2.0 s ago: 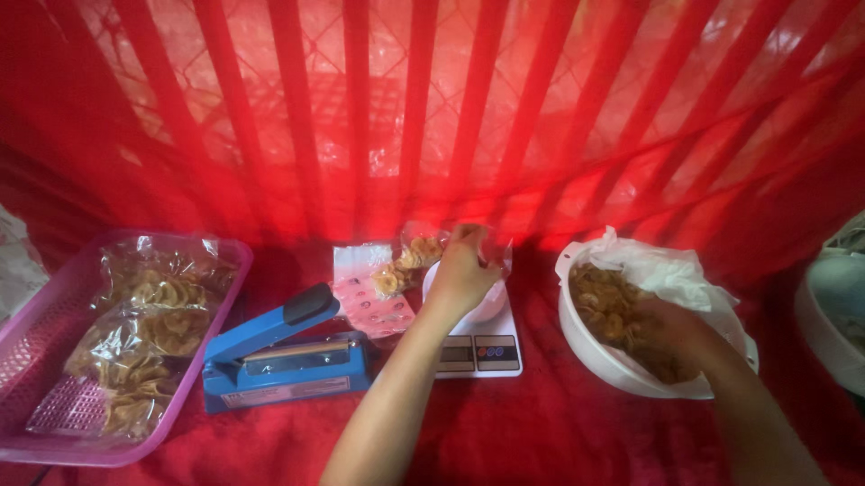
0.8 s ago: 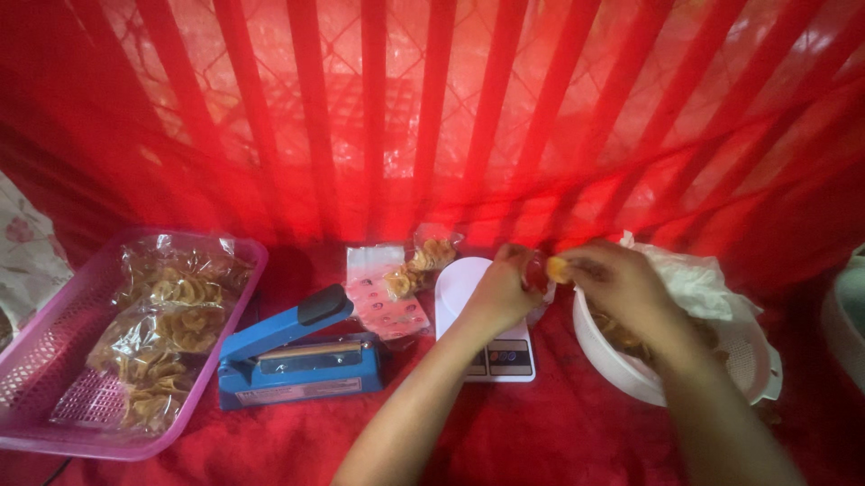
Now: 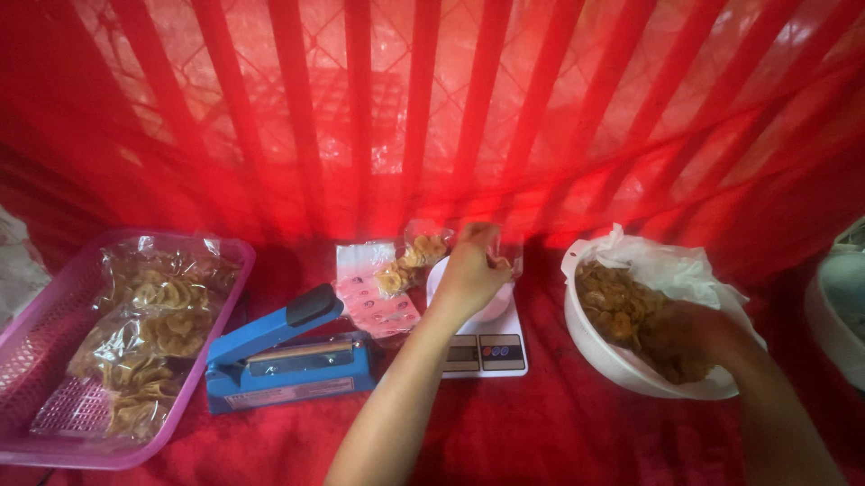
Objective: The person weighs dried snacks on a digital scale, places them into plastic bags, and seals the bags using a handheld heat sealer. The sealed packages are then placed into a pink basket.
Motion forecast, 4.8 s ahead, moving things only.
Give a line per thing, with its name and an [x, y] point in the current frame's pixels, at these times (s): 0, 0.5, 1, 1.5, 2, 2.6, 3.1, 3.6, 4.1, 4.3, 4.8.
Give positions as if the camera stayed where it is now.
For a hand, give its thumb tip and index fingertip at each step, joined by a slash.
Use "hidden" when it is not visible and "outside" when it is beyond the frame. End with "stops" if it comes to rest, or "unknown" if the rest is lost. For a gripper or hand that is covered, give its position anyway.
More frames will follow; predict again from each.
dried banana chip: hidden hidden [646, 304] [661, 314] hidden hidden hidden hidden hidden hidden hidden
left hand: [503, 267]/[500, 231] [506, 266]/[501, 230] [509, 268]/[500, 230] [501, 261]/[497, 225] [501, 264]/[497, 229] [501, 264]/[499, 229] [518, 272]/[510, 239] [522, 276]/[510, 257] [498, 257]/[493, 223] stops
right hand: [653, 338]/[651, 330] [636, 307]/[644, 289] [667, 309]/[657, 299] [664, 284]/[657, 283] [656, 302]/[649, 281] [643, 303]/[634, 283] [650, 267]/[646, 253] [560, 260]/[557, 239] [637, 344]/[640, 301] [642, 318]/[638, 282] [648, 302]/[646, 294]

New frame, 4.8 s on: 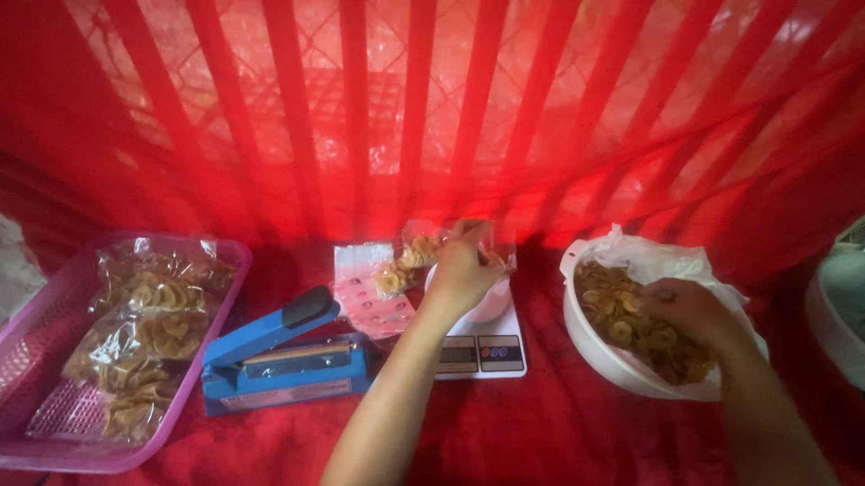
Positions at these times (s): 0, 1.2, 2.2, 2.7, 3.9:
small clear plastic bag: [500, 257] [511, 261] [514, 261] [536, 276] [503, 255]
left hand: [496, 261]/[490, 224] [513, 270]/[506, 233] [517, 269]/[508, 229] [539, 293]/[537, 256] [498, 263]/[496, 233]
right hand: [645, 302]/[644, 294] [644, 268]/[649, 260] [604, 325]/[614, 318] [570, 265]/[568, 257] [623, 355]/[633, 346]

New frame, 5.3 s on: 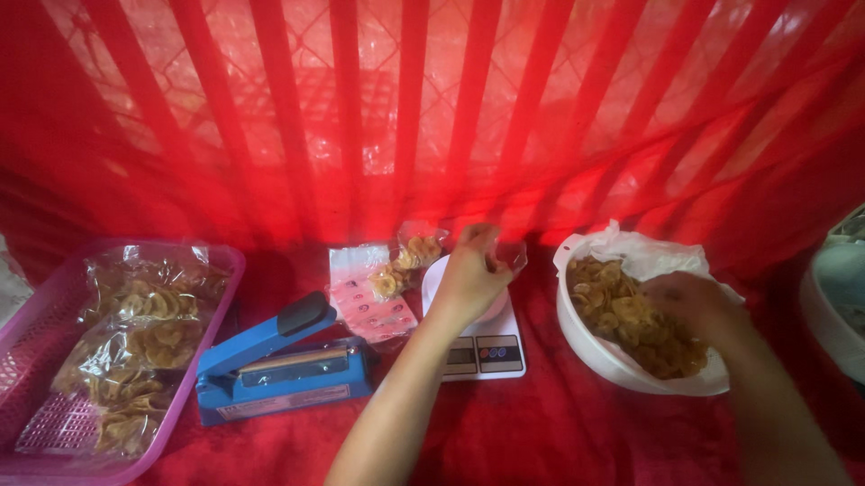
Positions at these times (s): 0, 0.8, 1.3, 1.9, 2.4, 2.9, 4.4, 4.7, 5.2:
small clear plastic bag: [510, 261] [521, 264] [520, 264] [521, 263] [531, 272] [508, 263] [504, 255] stops
left hand: [504, 267]/[501, 228] [517, 275]/[511, 238] [512, 272]/[509, 233] [522, 278]/[512, 237] [526, 289]/[528, 262] [508, 270]/[501, 226] [509, 267]/[498, 222] stops
right hand: [652, 297]/[649, 290] [633, 306]/[637, 294] [644, 302]/[648, 296] [625, 307]/[628, 296] [607, 258]/[607, 255] [612, 263]/[620, 255] [631, 336]/[645, 298] [626, 328]/[636, 292] [629, 280]/[627, 276]

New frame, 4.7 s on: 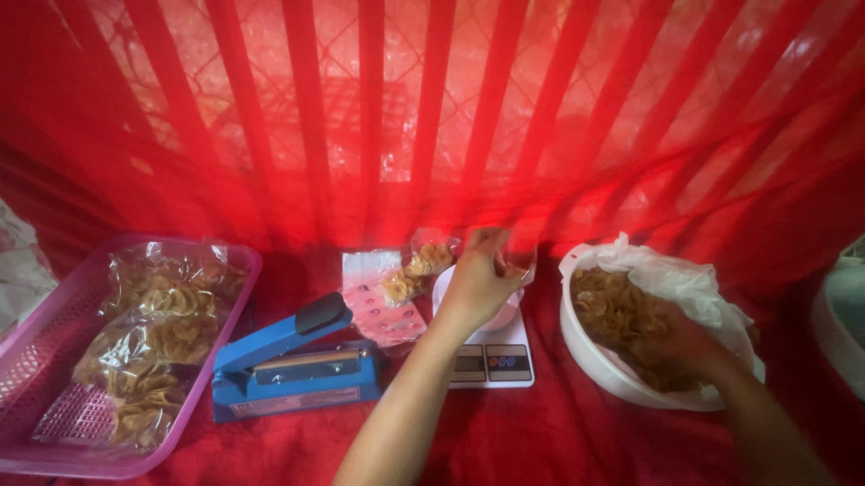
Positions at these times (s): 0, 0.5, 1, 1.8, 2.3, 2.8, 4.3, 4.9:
small clear plastic bag: [518, 263] [514, 264] [518, 266] [514, 272] [498, 274] [510, 263] [521, 273] [520, 271]
left hand: [525, 280]/[510, 234] [522, 278]/[508, 235] [523, 281]/[511, 235] [516, 281]/[503, 264] [488, 256]/[493, 238] [497, 262]/[502, 236] [510, 271]/[515, 242] [510, 271]/[514, 240]
right hand: [636, 342]/[646, 307] [640, 294]/[638, 290] [631, 329]/[625, 321] [522, 261]/[521, 253] [517, 273]/[513, 273] [640, 323]/[647, 320] [649, 318]/[645, 300] [648, 340]/[658, 333]

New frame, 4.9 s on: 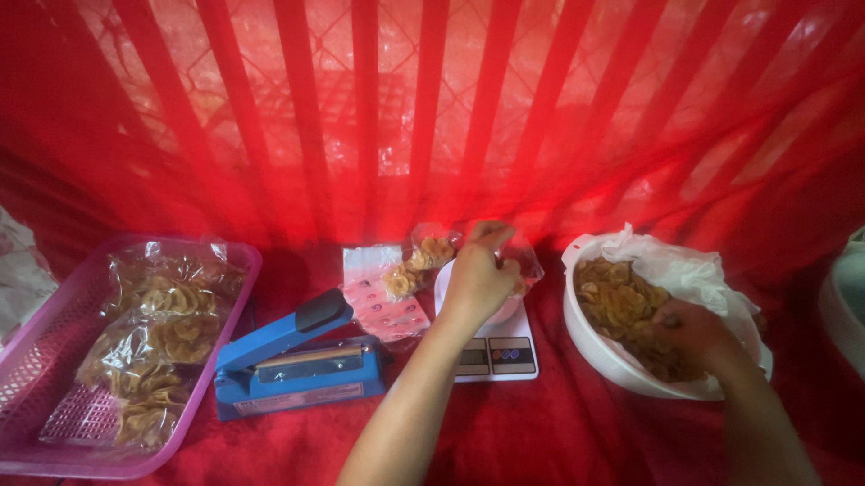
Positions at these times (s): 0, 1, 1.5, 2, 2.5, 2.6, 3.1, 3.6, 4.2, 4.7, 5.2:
dried banana chip: hidden hidden hidden [640, 304] [528, 240] hidden hidden hidden hidden hidden hidden
right hand: [650, 333]/[659, 326] [590, 254]/[590, 246] [654, 350]/[655, 343] [646, 301]/[640, 296] [538, 240]/[531, 217] [528, 244]/[523, 222] [641, 356]/[657, 336] [648, 355]/[651, 343] [651, 284]/[649, 274] [661, 301]/[656, 288] [640, 317]/[635, 304]

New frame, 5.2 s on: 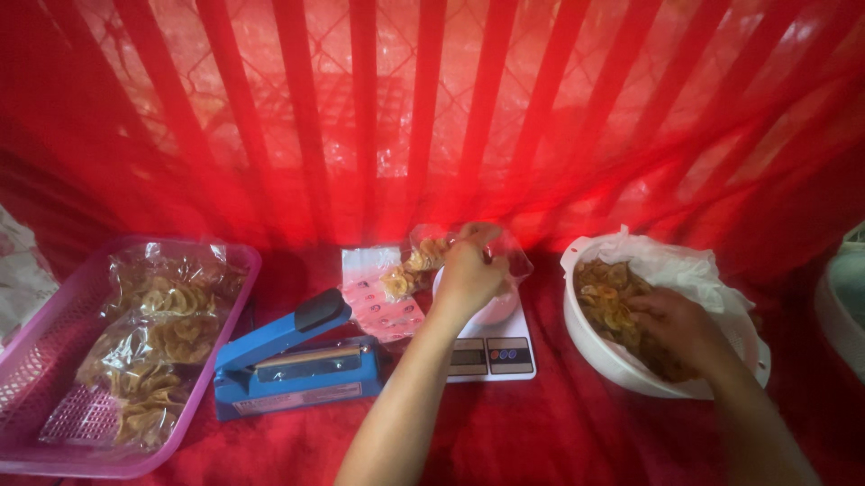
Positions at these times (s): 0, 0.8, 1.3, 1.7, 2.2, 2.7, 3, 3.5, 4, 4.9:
small clear plastic bag: [510, 263] [515, 267] [515, 270] [521, 272] [521, 272] [519, 269] [520, 270] [511, 279] [477, 277] [488, 286]
left hand: [498, 263]/[500, 238] [504, 264]/[506, 236] [506, 264]/[507, 238] [512, 270]/[512, 242] [511, 270]/[511, 241] [509, 267]/[511, 241] [509, 270]/[511, 242] [502, 261]/[499, 239] [474, 275]/[462, 275] [475, 303]/[477, 268]
right hand: [635, 317]/[630, 304] [646, 362]/[642, 356] [674, 336]/[667, 330] [670, 316]/[662, 311] [648, 305]/[650, 290] [632, 309]/[635, 301] [622, 281]/[627, 279] [515, 260]/[514, 255] [504, 282]/[494, 279] [623, 273]/[622, 260]

